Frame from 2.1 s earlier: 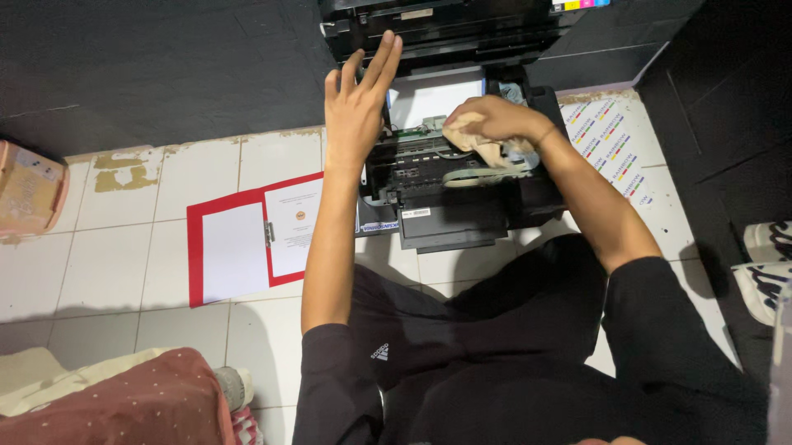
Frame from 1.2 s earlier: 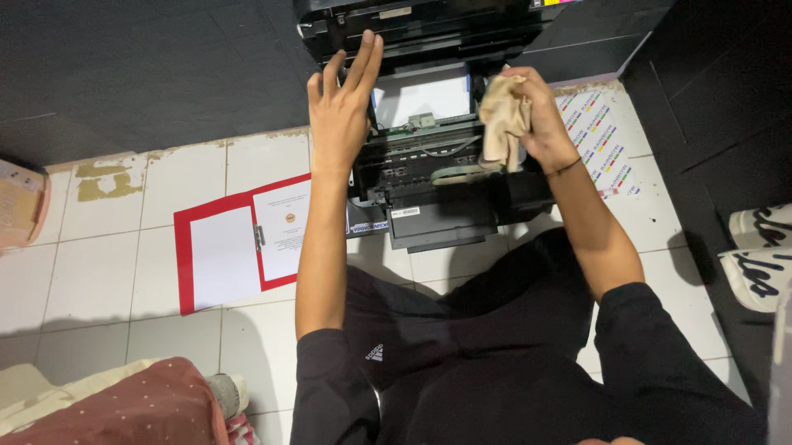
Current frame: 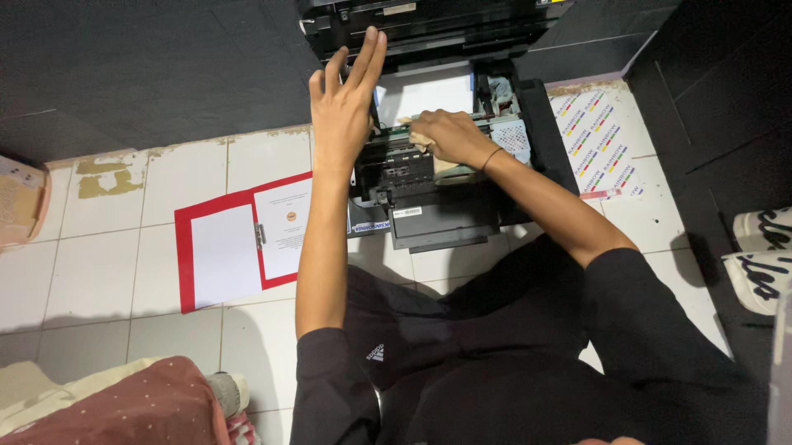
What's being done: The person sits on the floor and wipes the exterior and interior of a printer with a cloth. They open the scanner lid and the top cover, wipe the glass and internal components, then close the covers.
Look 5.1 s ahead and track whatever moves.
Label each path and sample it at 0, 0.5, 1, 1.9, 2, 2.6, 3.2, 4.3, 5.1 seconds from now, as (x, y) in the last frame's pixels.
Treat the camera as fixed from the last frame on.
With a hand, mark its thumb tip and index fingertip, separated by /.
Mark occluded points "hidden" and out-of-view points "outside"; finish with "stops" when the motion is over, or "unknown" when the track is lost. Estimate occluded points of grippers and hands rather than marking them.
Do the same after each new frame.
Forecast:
beige cloth: (427, 142) (473, 126) (617, 94) (584, 157) stops
black printer top cover (scanner unit): (427, 25) (430, 27) (427, 31) (448, 53) (448, 56) (456, 81) (446, 102) (445, 110) (443, 109)
left hand: (345, 94)/(380, 36) (349, 100)/(384, 41) (355, 105)/(386, 46) (366, 137)/(389, 80) (368, 141)/(389, 85) (396, 167)/(397, 125) (353, 169)/(333, 152) (353, 172)/(337, 151) (534, 210)/(517, 170)
right hand: (432, 140)/(413, 135) (456, 124)/(448, 102) (609, 85)/(629, 62) (576, 81)/(575, 60) (591, 61)/(584, 40) (585, 76)/(582, 50) (561, 131)/(565, 102) (554, 139)/(552, 113) (557, 138)/(558, 113)

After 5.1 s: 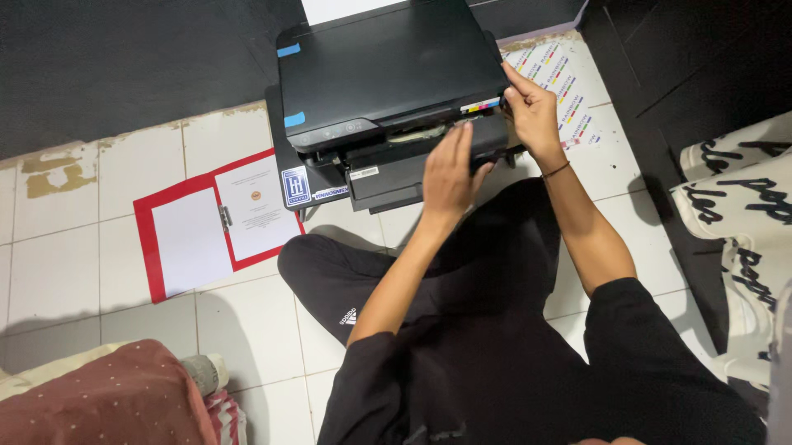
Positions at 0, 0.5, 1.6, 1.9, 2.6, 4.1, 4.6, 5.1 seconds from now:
black ink tank cover: (490, 131) (493, 136) (493, 172) (493, 172) (493, 172) (483, 129) stops
left hand: (487, 165)/(465, 125) (486, 160)/(483, 124) (357, 168)/(337, 156) (277, 163)/(255, 151) (307, 137)/(296, 118) (468, 136)/(447, 103) (475, 138)/(460, 102) (476, 147)/(468, 108)
right hand: (505, 91)/(504, 65) (509, 90)/(507, 65) (504, 108)/(503, 83) (503, 112)/(503, 86) (493, 106)/(494, 80) (506, 128)/(511, 107) (504, 125)/(506, 99) (490, 142)/(499, 96)

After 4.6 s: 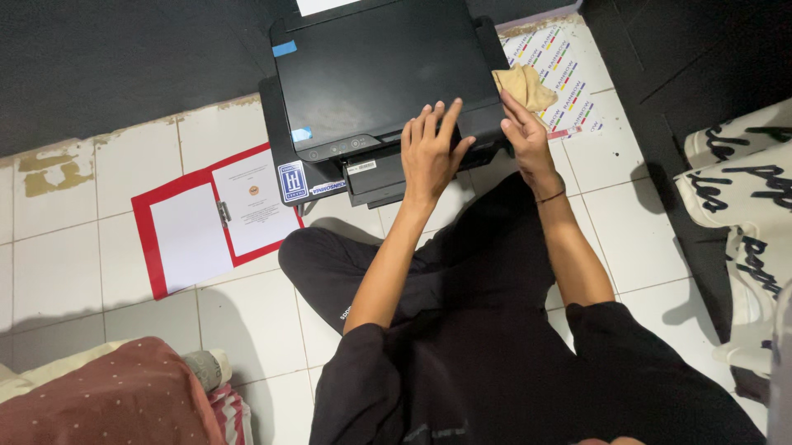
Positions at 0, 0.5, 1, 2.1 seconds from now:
beige cloth: (526, 89) (526, 89) (526, 89) (474, 187)
left hand: (472, 138)/(456, 102) (473, 148)/(464, 107) (399, 159)/(381, 135) (423, 226)/(396, 185)
right hand: (502, 123)/(505, 95) (488, 141)/(498, 93) (539, 84)/(549, 58) (498, 182)/(484, 174)

